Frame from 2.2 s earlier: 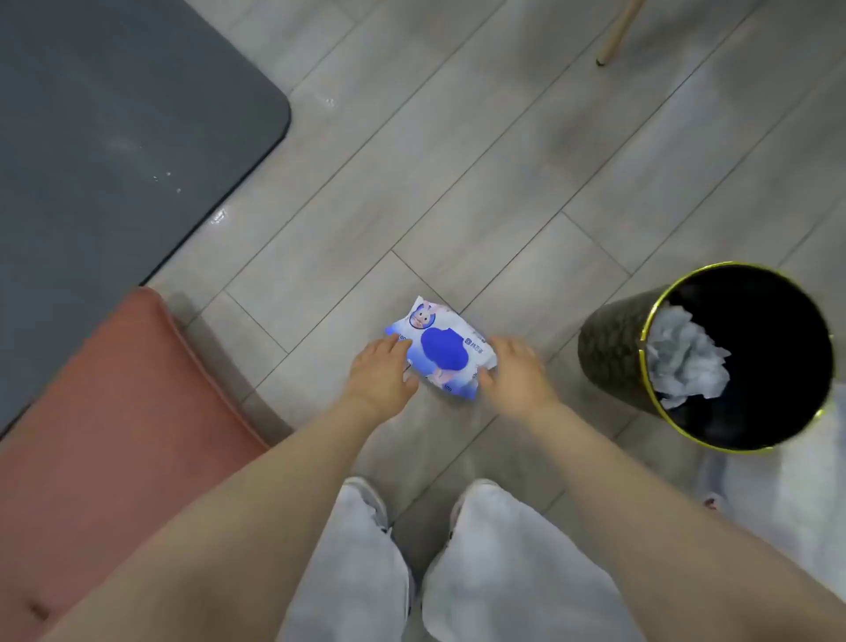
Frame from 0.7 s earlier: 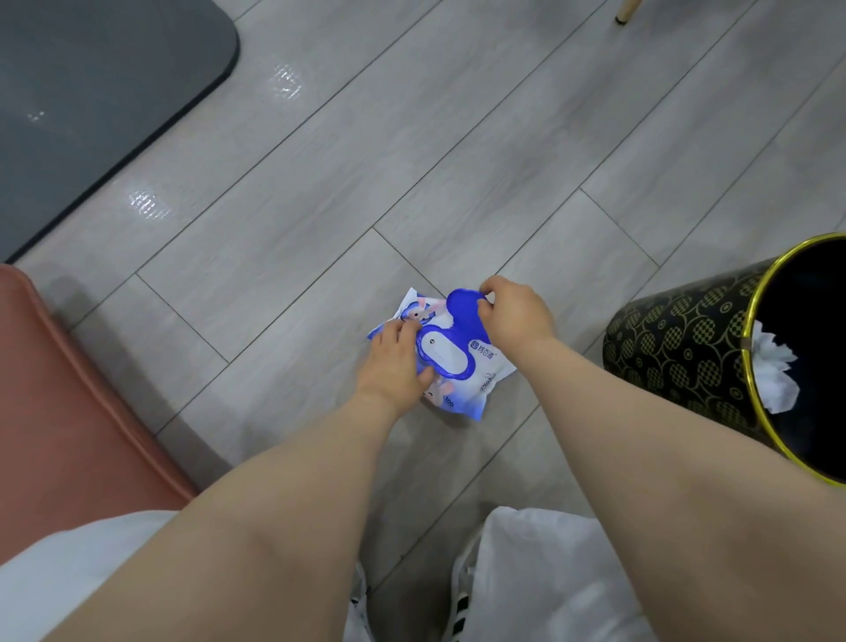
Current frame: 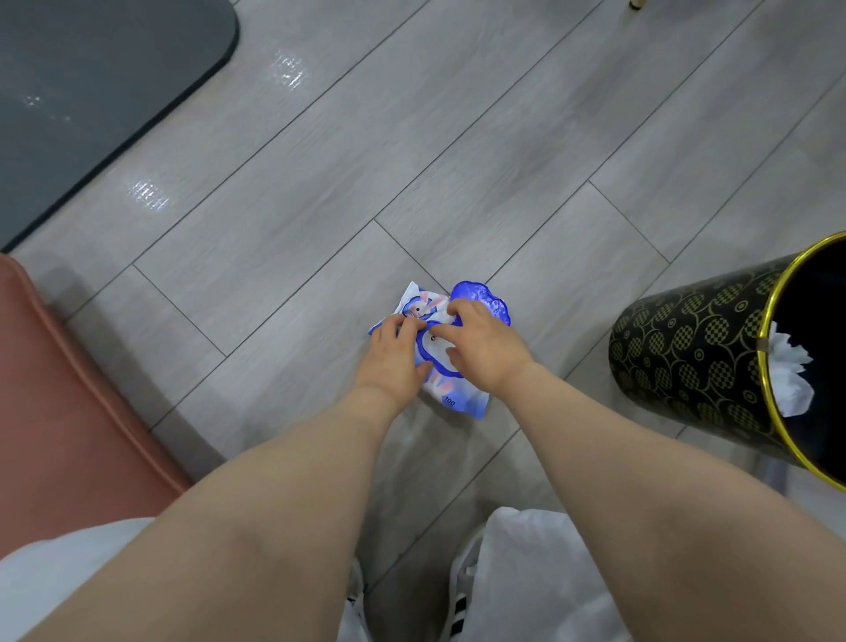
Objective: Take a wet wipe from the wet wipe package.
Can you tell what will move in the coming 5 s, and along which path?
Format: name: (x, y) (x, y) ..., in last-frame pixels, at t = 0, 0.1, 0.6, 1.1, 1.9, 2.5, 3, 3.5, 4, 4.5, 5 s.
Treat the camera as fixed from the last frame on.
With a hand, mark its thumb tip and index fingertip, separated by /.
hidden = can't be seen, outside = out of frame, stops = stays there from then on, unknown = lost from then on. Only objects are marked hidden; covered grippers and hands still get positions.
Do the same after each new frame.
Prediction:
blue and white wet wipe package: (443, 353) (441, 353) (434, 351) (438, 357) (437, 354) (440, 357) (444, 356) (448, 355) (458, 365) (447, 353) (453, 353)
white wet wipe: hidden hidden hidden hidden (442, 349) (449, 341) (498, 284) (518, 307) (556, 264) (517, 260) (486, 244)
left hand: (427, 361)/(418, 322) (429, 360)/(419, 322) (425, 362)/(423, 324) (424, 362)/(421, 325) (437, 368)/(418, 323) (441, 366)/(421, 326) (449, 358)/(417, 322) (435, 333)/(406, 310) (468, 341)/(472, 329) (436, 400)/(443, 349) (445, 356)/(444, 334)
right hand: (449, 344)/(432, 321) (444, 346)/(429, 327) (441, 355)/(446, 352) (456, 356)/(462, 362) (460, 335)/(464, 340) (473, 316)/(475, 320) (527, 233)/(529, 237) (521, 259)/(524, 266) (589, 211)/(588, 212) (545, 216)/(546, 222) (515, 199)/(519, 206)

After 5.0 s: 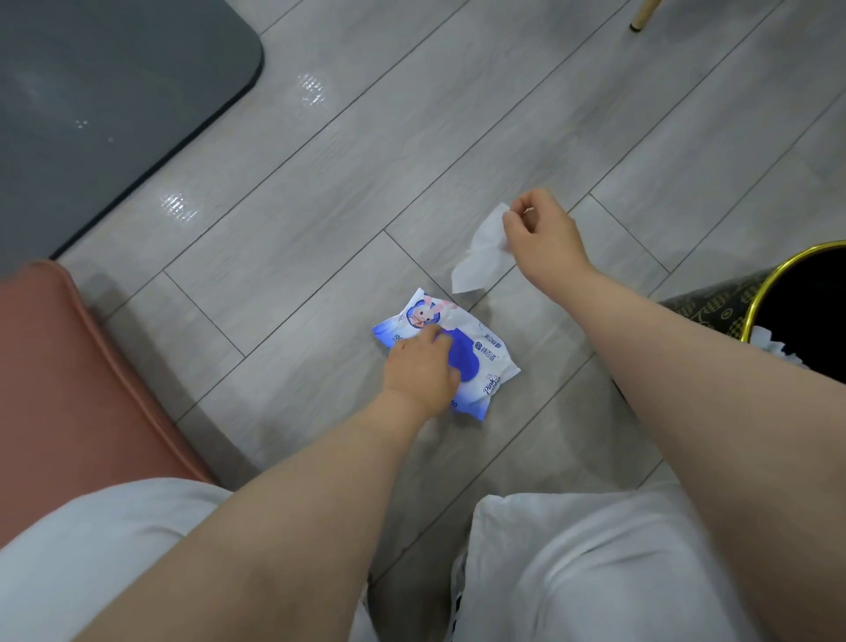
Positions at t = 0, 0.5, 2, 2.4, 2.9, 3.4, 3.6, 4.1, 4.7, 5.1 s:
white wet wipe: (484, 254) (446, 233) (271, 58) (273, 179) (384, 273) (361, 311) stops
left hand: (447, 359)/(446, 339) (430, 215)/(428, 216) outside (239, 134)/(247, 134) (373, 313)/(383, 285) (421, 357)/(413, 326) (421, 357)/(414, 331) (427, 363)/(416, 326) stops
right hand: (511, 213)/(514, 219) (457, 175)/(456, 176) (383, 76)/(377, 39) (423, 262)/(419, 247) (444, 359)/(451, 335) (493, 309)/(493, 300) (448, 345)/(437, 338) (441, 340)/(445, 337) (448, 350)/(454, 339) (455, 355)/(456, 340)

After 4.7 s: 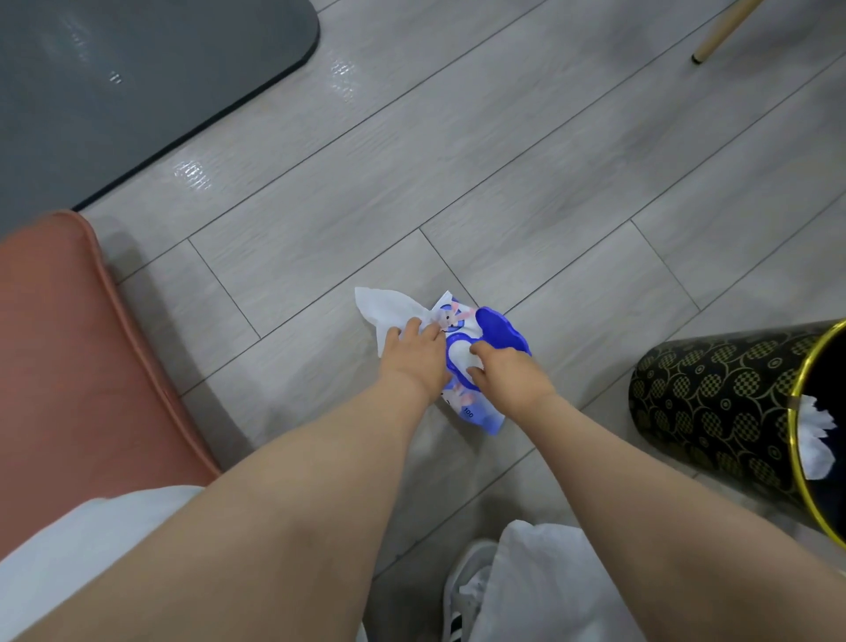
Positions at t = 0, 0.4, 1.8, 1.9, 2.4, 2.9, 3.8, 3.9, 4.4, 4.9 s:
white wet wipe: (387, 310) (387, 310) (386, 313) (387, 311) (363, 288) (443, 220) (468, 195) (477, 188) (433, 225) (450, 189)
white wet wipe: hidden (462, 354) (561, 379) (559, 380) (536, 314) (502, 212) hidden hidden hidden hidden
left hand: (450, 366)/(439, 331) (451, 367)/(439, 330) (471, 352)/(438, 322) (454, 342)/(440, 322) (413, 279)/(425, 267) (395, 172)/(451, 168) (446, 188)/(436, 171) (440, 191)/(434, 172) (442, 195)/(480, 165) (428, 133)/(488, 94)
right hand: (472, 359)/(478, 349) (477, 366)/(480, 351) (518, 332)/(513, 330) (505, 343)/(493, 349) (485, 399)/(477, 371) (502, 211)/(497, 205) (499, 177)/(523, 183) (509, 155)/(528, 158) (455, 179)/(459, 168) (461, 233)/(452, 170)

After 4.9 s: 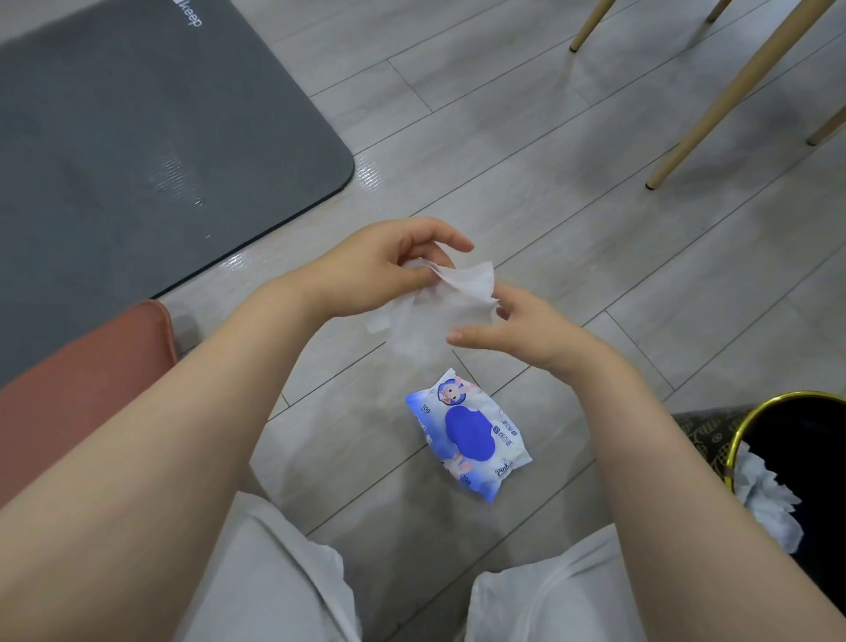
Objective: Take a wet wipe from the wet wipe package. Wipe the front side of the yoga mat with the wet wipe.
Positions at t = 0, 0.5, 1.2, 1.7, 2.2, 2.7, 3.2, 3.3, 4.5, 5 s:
white wet wipe: (443, 307) (461, 300) (331, 298) outside outside outside (273, 114) (283, 127) (220, 121) (180, 119)
left hand: (429, 272)/(466, 252) (400, 291)/(422, 283) (251, 360)/(296, 326) outside outside outside (139, 190)/(123, 164) (161, 189)/(142, 162) (147, 173)/(148, 155) (145, 174)/(148, 156)
right hand: (450, 336)/(445, 294) (459, 282)/(448, 288) (341, 288)/(319, 256) outside outside outside (276, 99)/(277, 114) (287, 112)/(288, 125) (227, 127)/(215, 131) (187, 124)/(177, 128)

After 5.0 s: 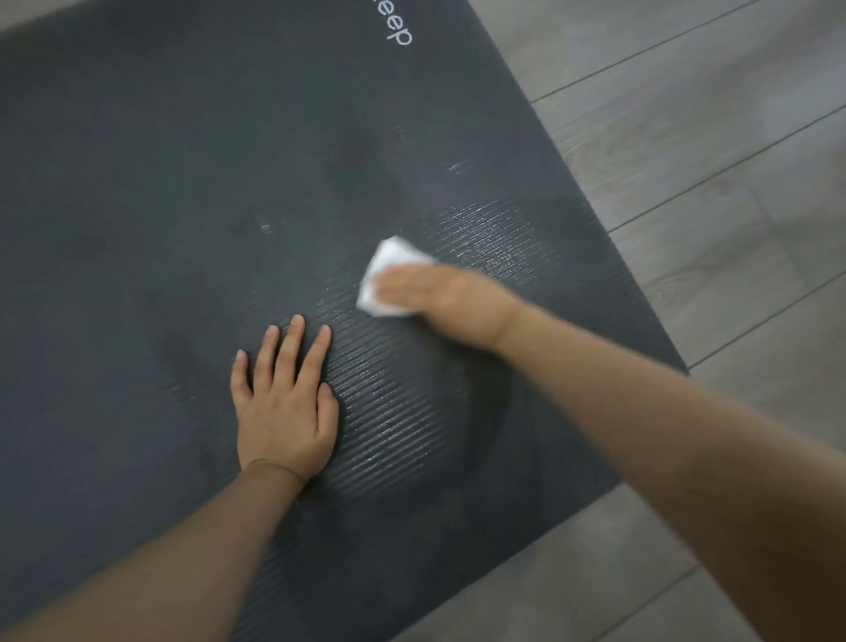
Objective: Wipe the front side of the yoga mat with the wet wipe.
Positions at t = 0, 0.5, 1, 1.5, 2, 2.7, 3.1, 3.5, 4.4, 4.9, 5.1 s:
white wet wipe: (391, 277) (323, 330) (414, 259) (547, 201) (312, 356) (334, 344) (437, 321) (486, 268) (317, 426) (454, 333) (249, 583)
left hand: (320, 383)/(316, 330) (262, 391)/(266, 358) (233, 445)/(217, 391) stops
right hand: (411, 297)/(377, 284) (351, 360)/(299, 348) (416, 267)/(428, 239) (538, 190)/(544, 200) (342, 363)/(314, 364) (354, 346)/(335, 341) (432, 330)/(431, 319) (485, 272)/(478, 256) (334, 441)/(310, 432) (463, 345)/(458, 333) (269, 597)/(259, 588)

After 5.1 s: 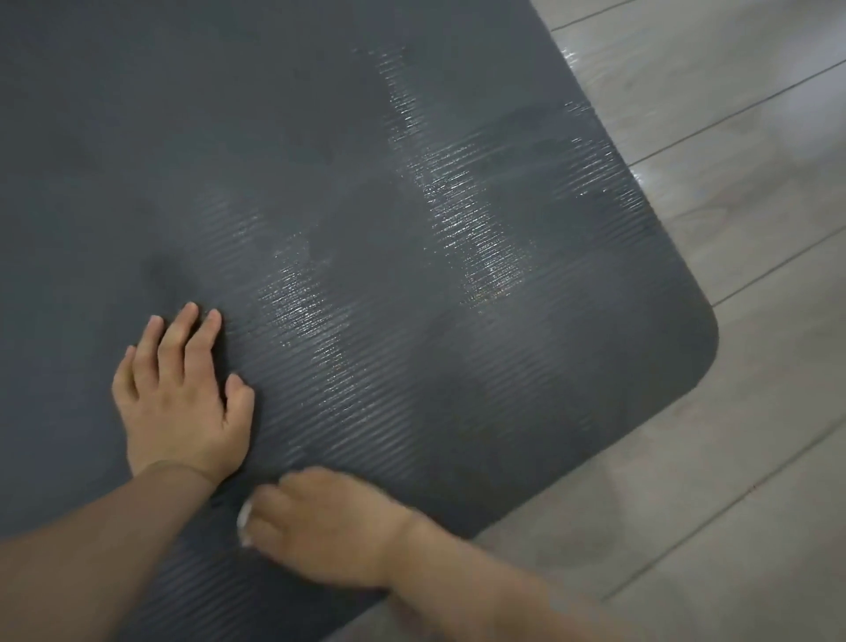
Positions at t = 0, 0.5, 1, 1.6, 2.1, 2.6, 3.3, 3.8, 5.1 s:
white wet wipe: (246, 522) (292, 500) (459, 368) (441, 439) (636, 358) (714, 365) (415, 561) (274, 268) (400, 322)
right hand: (270, 535)/(257, 530) (317, 510)/(296, 514) (467, 381)/(461, 366) (458, 447)/(447, 432) (634, 361)/(635, 360) (714, 357)/(714, 358) (440, 559)/(421, 554) (291, 273)/(295, 267) (404, 324)/(406, 316)

